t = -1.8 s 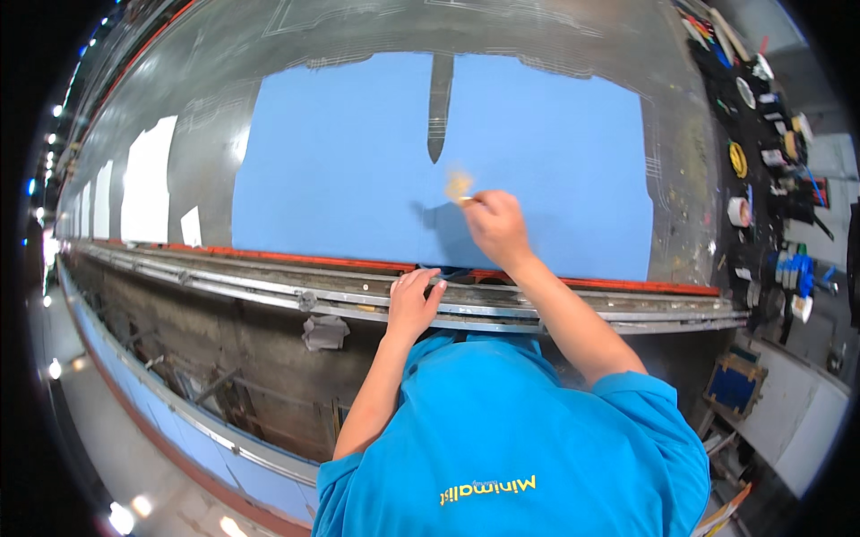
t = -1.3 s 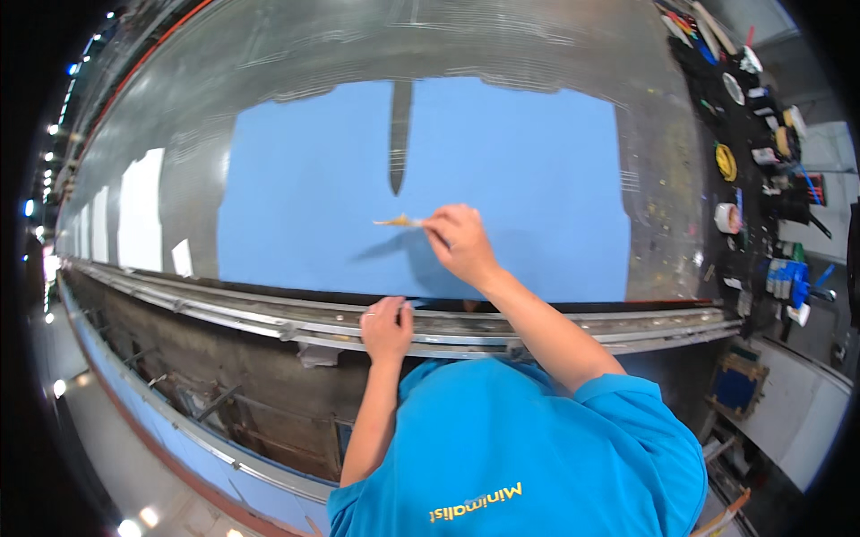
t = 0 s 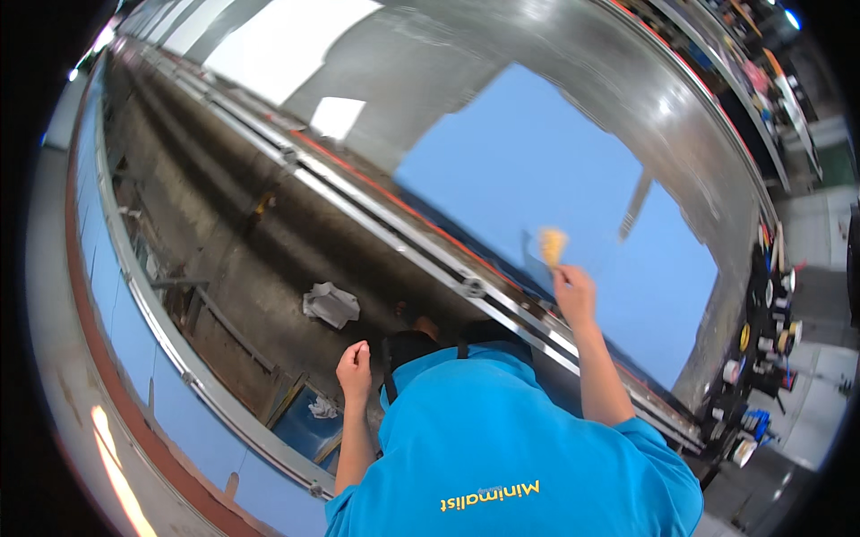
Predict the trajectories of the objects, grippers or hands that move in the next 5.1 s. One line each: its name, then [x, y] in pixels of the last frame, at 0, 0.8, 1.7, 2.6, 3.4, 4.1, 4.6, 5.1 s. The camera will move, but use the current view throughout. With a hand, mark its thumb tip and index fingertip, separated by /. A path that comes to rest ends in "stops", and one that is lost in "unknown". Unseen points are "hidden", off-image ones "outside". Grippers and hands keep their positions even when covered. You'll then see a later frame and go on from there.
yellow flat scraper: [552, 247] [361, 95] [269, 59] [250, 56] [289, 14] [270, 27] [220, 63] [191, 40]
left hand: [366, 347]/[367, 346] [275, 299]/[281, 303] [200, 259]/[204, 262] [173, 204]/[176, 209] [170, 169]/[172, 175] [183, 173]/[186, 180] [179, 180]/[184, 191] [152, 172]/[153, 175]
right hand: [566, 273]/[567, 272] [360, 107]/[362, 108] [270, 66]/[274, 63] [243, 68]/[243, 65] [285, 25]/[287, 22] [272, 34]/[273, 30] [220, 63]/[224, 62] [189, 41]/[193, 41]

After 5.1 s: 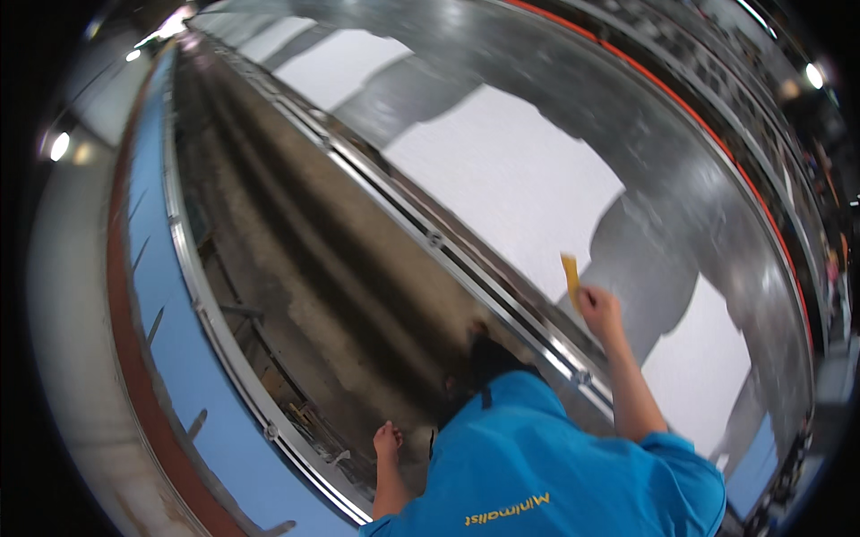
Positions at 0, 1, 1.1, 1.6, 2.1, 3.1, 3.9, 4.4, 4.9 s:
yellow flat scraper: [572, 279] [545, 195] [475, 213] [585, 157] [454, 153] [369, 80] [363, 70] [336, 61] [392, 49]
left hand: [386, 421]/[394, 427] [359, 339]/[361, 346] [357, 348]/[360, 356] [351, 354]/[354, 361] [309, 347]/[314, 355] [257, 284]/[259, 290] [234, 202]/[238, 210] [215, 146]/[217, 151] [220, 158]/[221, 164]
right hand: [583, 294]/[584, 292] [550, 215]/[548, 210] [495, 228]/[488, 220] [586, 164]/[586, 165] [462, 160]/[462, 162] [366, 80]/[370, 84] [357, 74]/[361, 78] [331, 66]/[336, 67] [385, 53]/[389, 56]

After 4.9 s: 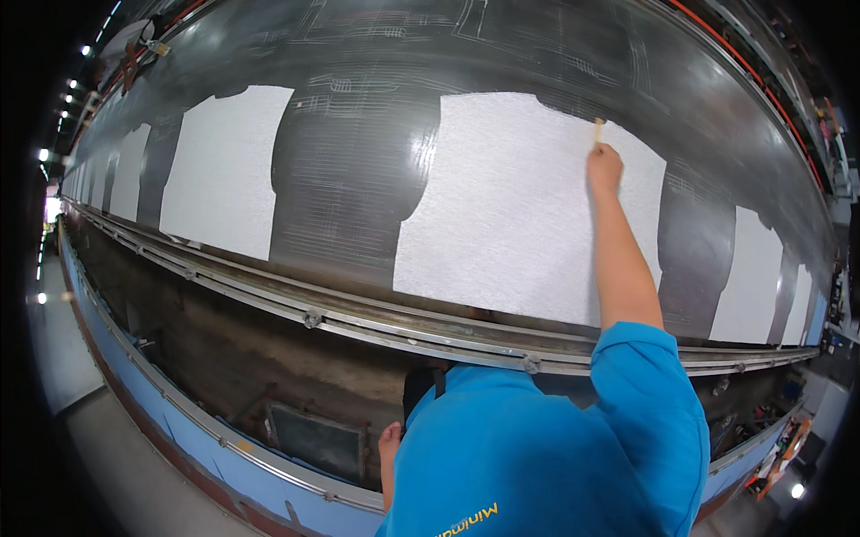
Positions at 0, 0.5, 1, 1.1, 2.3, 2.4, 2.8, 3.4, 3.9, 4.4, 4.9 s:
yellow flat scraper: [598, 134] [410, 235] [267, 221] [273, 185] [201, 191] [225, 136] [218, 115] [181, 233] [139, 191] [122, 228] [130, 199]
left hand: [395, 425]/[399, 424] [375, 414]/[382, 411] [315, 417]/[322, 418] [314, 413]/[320, 413] [229, 356]/[238, 361] [229, 360]/[238, 365] [226, 369]/[234, 374] [218, 365]/[222, 366] [175, 322]/[181, 325] [153, 305]/[159, 308] [148, 295]/[150, 297]
right hand: [595, 148]/[595, 147] [419, 238]/[416, 239] [271, 226]/[276, 219] [272, 196]/[277, 189] [209, 200]/[206, 198] [230, 150]/[229, 145] [219, 121]/[226, 121] [179, 234]/[185, 231] [139, 194]/[141, 190] [124, 229]/[125, 228] [128, 200]/[132, 198]

